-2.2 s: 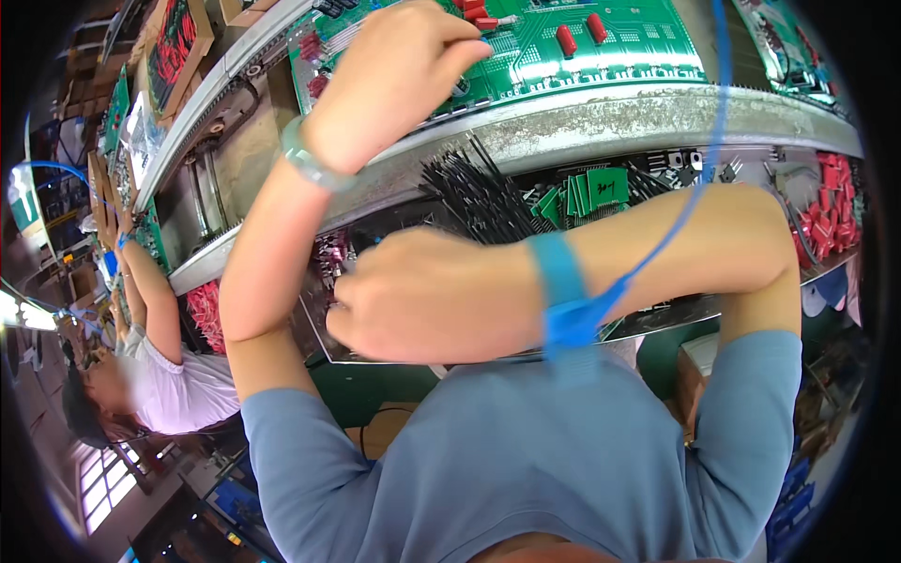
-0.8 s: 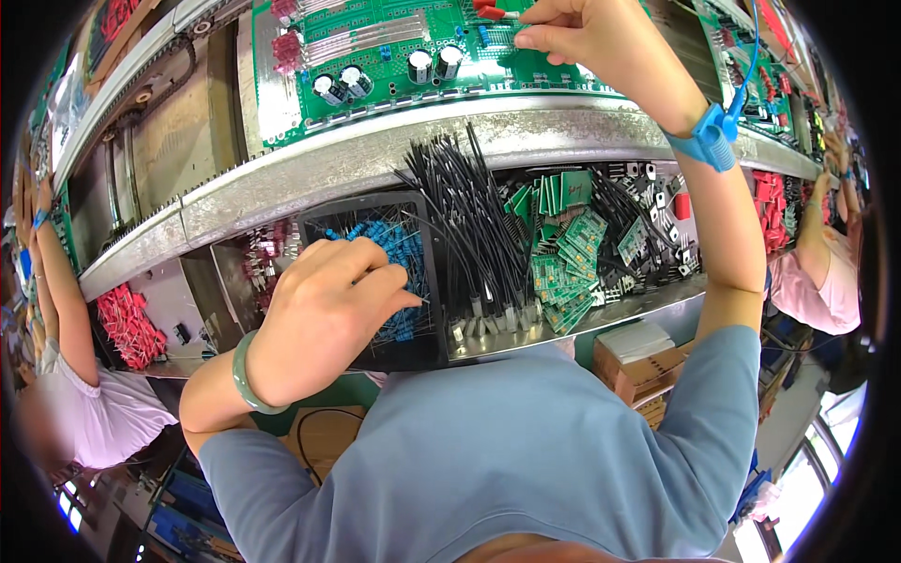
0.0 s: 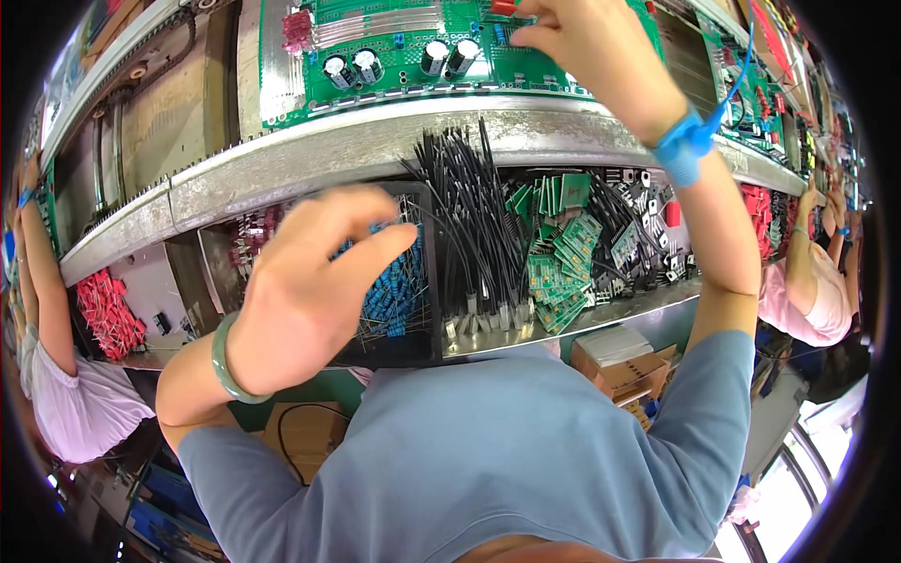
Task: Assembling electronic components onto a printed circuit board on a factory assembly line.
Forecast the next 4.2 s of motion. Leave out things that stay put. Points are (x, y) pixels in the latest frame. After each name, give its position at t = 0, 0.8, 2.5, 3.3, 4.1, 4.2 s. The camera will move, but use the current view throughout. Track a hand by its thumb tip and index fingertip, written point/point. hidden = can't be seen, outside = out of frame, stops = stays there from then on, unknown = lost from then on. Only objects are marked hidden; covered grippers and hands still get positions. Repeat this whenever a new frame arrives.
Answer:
left hand: (376, 253)/(405, 228) (514, 41)/(515, 20) (489, 40)/(490, 24) (388, 301)/(400, 269) (394, 300)/(405, 274) (392, 306)/(399, 284)
right hand: (525, 38)/(537, 36) (397, 344)/(403, 325) (347, 349)/(339, 337) (540, 34)/(538, 20) (545, 41)/(548, 23) (541, 38)/(550, 20)

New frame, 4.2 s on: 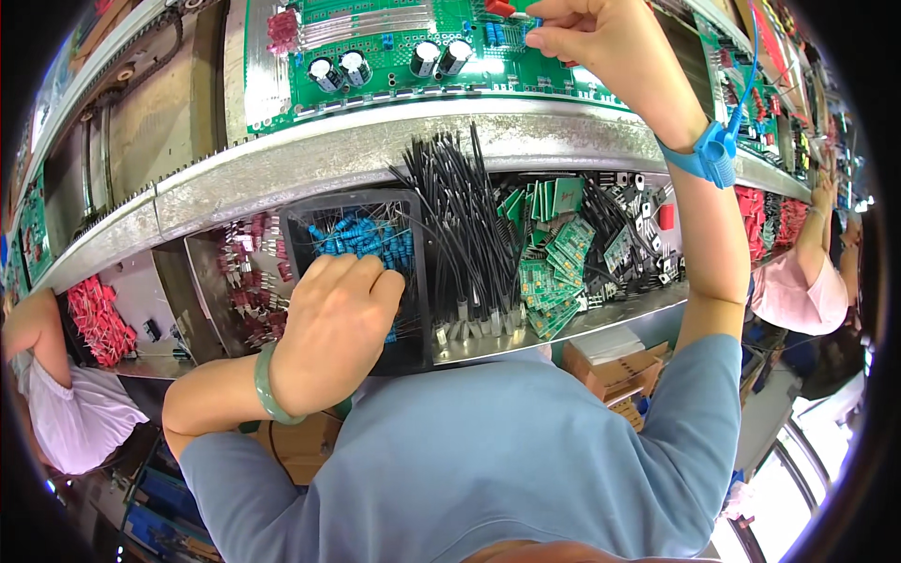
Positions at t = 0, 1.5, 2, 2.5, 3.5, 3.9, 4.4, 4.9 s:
blue resistor: hidden (380, 298) (495, 123) (561, 34) (519, 31) (522, 28) (521, 32) (529, 34)
blue resistor: hidden hidden hidden hidden hidden hidden (361, 274) (416, 173)
left hand: (381, 313)/(388, 291) (364, 313)/(338, 310) (311, 249)/(295, 241) (364, 271)/(389, 249) (387, 282)/(390, 257) (372, 281)/(362, 276) (375, 285)/(366, 263) (345, 264)/(366, 240)
right hand: (534, 37)/(544, 19) (407, 307)/(400, 281) (527, 108)/(522, 95) (554, 42)/(538, 26) (531, 34)/(525, 15) (525, 42)/(527, 21) (525, 45)/(533, 29) (519, 51)/(523, 38)

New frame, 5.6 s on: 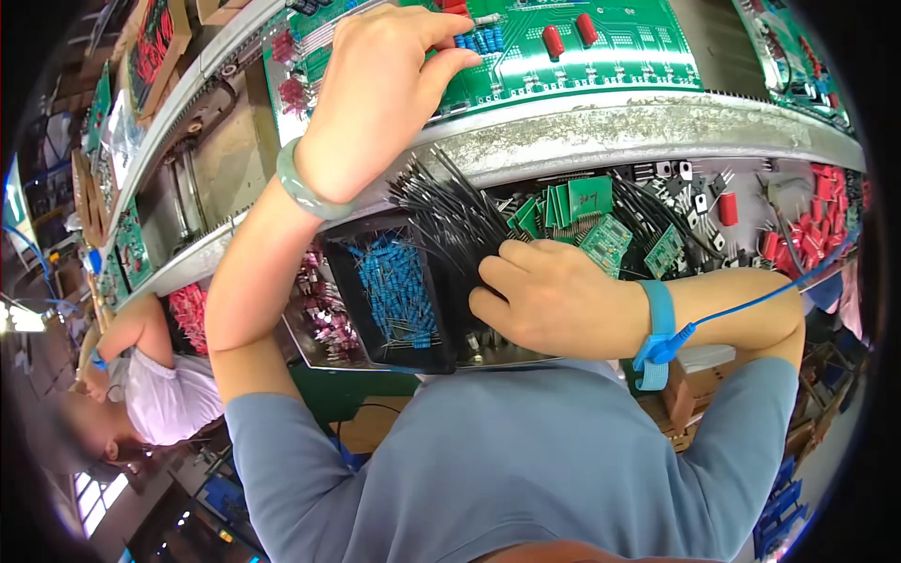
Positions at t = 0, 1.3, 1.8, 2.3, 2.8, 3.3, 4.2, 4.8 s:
left hand: (466, 57)/(466, 26) (476, 50)/(456, 48) (470, 32)/(464, 34) (437, 45)/(428, 45) (349, 309)/(340, 289) (414, 306)/(410, 295) (415, 318)/(412, 306) (379, 325)/(393, 305)
right hand: (508, 314)/(505, 305) (498, 305)/(470, 293) (523, 317)/(499, 297) (408, 303)/(406, 289) (389, 290)/(372, 279) (523, 40)/(502, 20) (528, 49)/(506, 23) (523, 56)/(502, 31)

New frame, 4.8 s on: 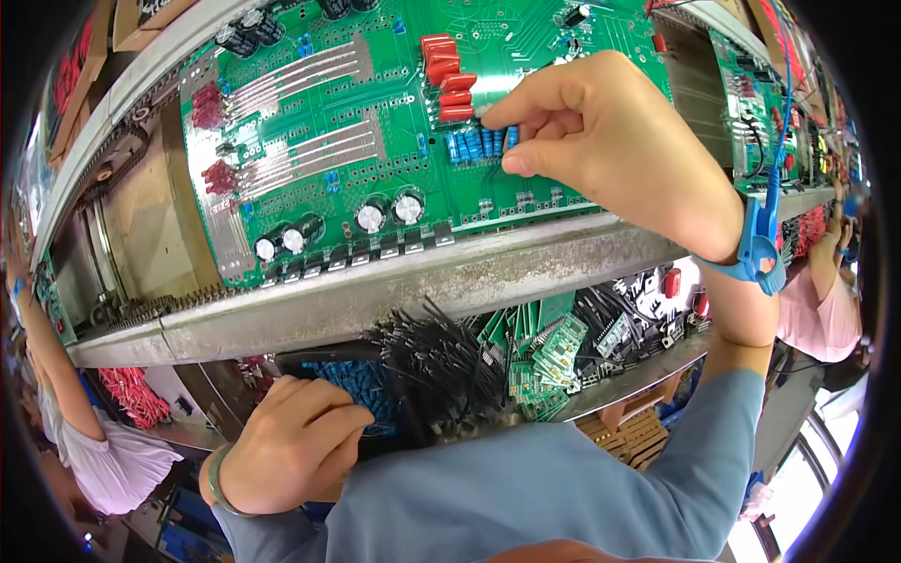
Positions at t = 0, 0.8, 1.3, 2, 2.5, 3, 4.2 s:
blue resistor: (512, 138) (506, 146) (503, 138) (498, 138) stops
blue resistor: hidden (368, 445) (360, 431) (393, 232) (472, 137) (467, 147) hidden
left hand: (347, 433)/(361, 418) (364, 448)/(367, 416) (362, 439)/(350, 425) (368, 241)/(399, 220) (454, 156)/(475, 110) (450, 167)/(459, 125) (462, 170)/(454, 132)
right hand: (511, 153)/(488, 114) (511, 166)/(496, 135) (516, 157)/(497, 120) (523, 163)/(493, 119) (505, 399)/(476, 380) (505, 400)/(475, 382) (506, 401)/(481, 386)

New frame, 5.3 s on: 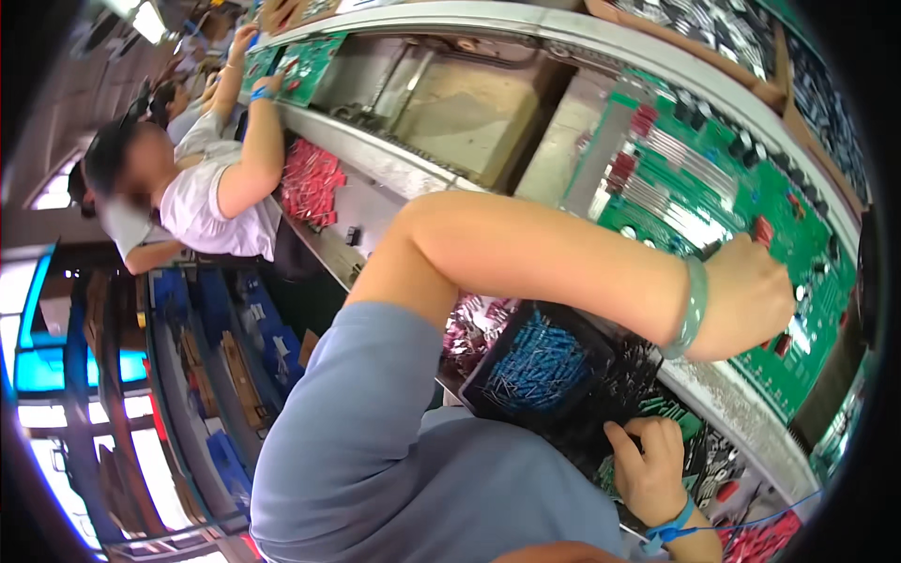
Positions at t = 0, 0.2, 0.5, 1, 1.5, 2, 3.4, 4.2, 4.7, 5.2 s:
black sensor wire with silver tip: hidden hidden hidden hidden (609, 451) hidden (838, 243) hidden hidden (636, 430)
left hand: (736, 321)/(735, 313) (731, 310)/(725, 302) (734, 329)/(730, 324) (735, 278)/(739, 277) (728, 266)/(736, 242) (628, 454)/(640, 454) (627, 448)/(642, 450) (628, 447)/(644, 449) (631, 457)/(656, 457) (649, 459)/(676, 455)
right hand: (623, 451)/(610, 426) (626, 443)/(613, 423) (637, 448)/(626, 428) (681, 446)/(679, 434) (677, 437)/(684, 425) (835, 250)/(835, 248) (833, 248)/(831, 240) (837, 239)/(838, 247) (846, 244)/(847, 249) (638, 471)/(651, 466)

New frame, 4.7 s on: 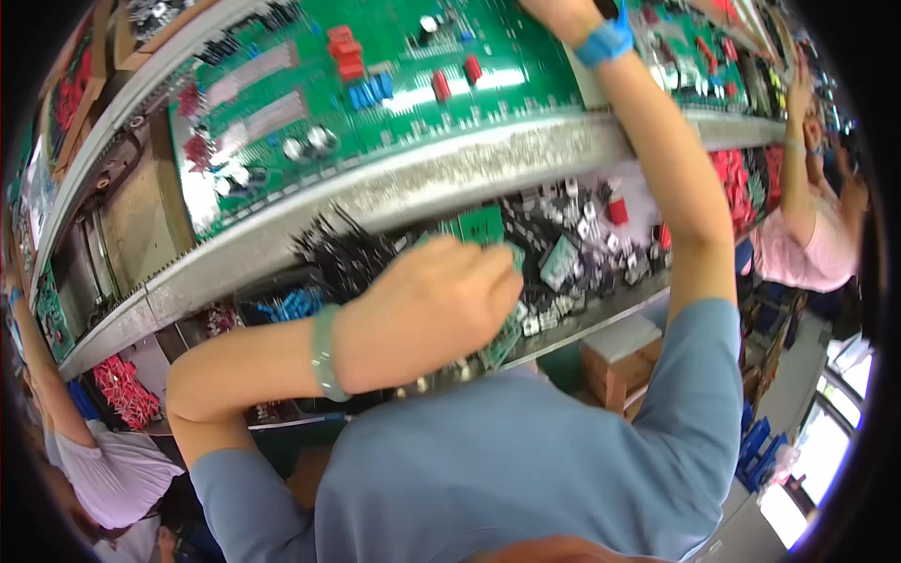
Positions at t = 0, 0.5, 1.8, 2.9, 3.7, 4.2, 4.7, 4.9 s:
black sensor wire with silver tip: hidden (393, 299) (330, 202) (278, 226) (278, 225) (270, 224) stops
diagonal cutting pliers: (669, 209) (669, 209) (614, 245) (506, 227) (510, 221) stops
left hand: (475, 304)/(495, 279) (466, 295)/(484, 262) (430, 236)/(427, 199) (391, 231)/(380, 200) (384, 239)/(371, 200) (380, 241)/(367, 202) (384, 236)/(366, 200) (385, 233)/(368, 202)
right hand: outside (476, 312)/(483, 295) (617, 253)/(624, 193) (556, 239)/(545, 193) (568, 237)/(546, 180) (562, 234)/(541, 179) (540, 233)/(528, 186) (545, 234)/(531, 185)

